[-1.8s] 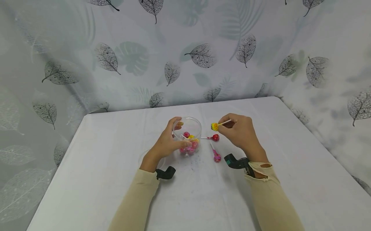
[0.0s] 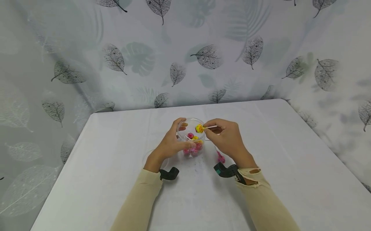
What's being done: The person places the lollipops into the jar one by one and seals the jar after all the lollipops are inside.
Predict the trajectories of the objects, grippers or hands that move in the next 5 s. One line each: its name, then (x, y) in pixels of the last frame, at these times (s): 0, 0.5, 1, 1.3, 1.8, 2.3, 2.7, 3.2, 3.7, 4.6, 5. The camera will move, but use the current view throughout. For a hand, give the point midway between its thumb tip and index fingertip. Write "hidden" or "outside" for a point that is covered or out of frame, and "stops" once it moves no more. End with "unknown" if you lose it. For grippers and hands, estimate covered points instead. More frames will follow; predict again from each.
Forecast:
yellow lollipop: (200, 128) (198, 131) (196, 134) (195, 135) (195, 136) stops
right hand: (206, 128) (204, 130) (201, 133) (200, 134) (200, 134) (199, 133) (204, 129) (219, 130) (219, 149) (221, 153) (221, 146)

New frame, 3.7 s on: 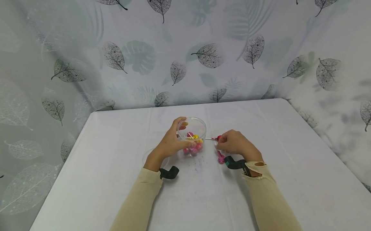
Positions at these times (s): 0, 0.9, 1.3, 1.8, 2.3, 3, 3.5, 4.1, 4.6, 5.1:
pink lollipop: (220, 158) (221, 157) (219, 152) (216, 141) (215, 137) (214, 133) (213, 129) (209, 125) (201, 127) (198, 131)
right hand: (219, 148) (221, 153) (221, 146) (218, 137) (218, 131) (219, 127) (219, 123) (215, 121) (209, 125) (205, 129)

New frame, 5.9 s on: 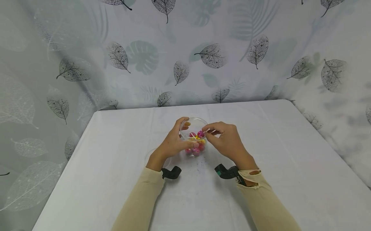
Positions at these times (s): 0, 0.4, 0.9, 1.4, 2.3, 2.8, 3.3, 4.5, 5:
right hand: (206, 132) (206, 132) (208, 124) (216, 128) (219, 138) (222, 140) (223, 140) (222, 135) (221, 131)

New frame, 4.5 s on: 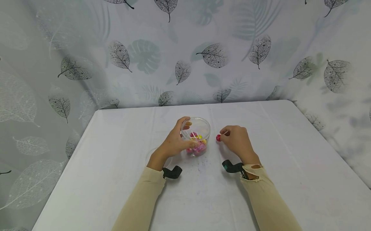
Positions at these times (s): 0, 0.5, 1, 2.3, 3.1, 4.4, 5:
red lollipop: (219, 138) (219, 133) (218, 129) (211, 123) (205, 127) (202, 134) (203, 134)
right hand: (223, 135) (223, 131) (223, 127) (218, 122) (212, 126) (208, 129) (207, 126)

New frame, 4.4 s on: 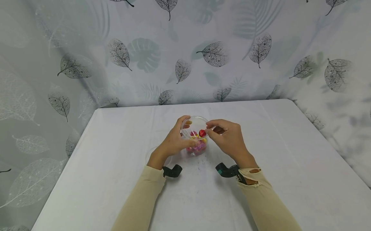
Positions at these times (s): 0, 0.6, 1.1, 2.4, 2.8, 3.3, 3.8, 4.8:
clear plastic jar lid: (159, 156) (159, 156) (159, 156) (166, 132) (169, 120) (183, 119) (194, 121) (198, 127)
left hand: (196, 129) (196, 129) (183, 124) (173, 127) (173, 114) (187, 114) (192, 120) (197, 126)

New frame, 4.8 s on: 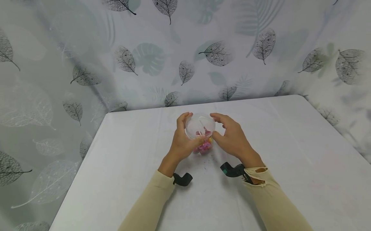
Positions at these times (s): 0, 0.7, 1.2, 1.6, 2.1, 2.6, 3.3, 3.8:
right hand: (214, 123) (207, 127) (196, 127) stops

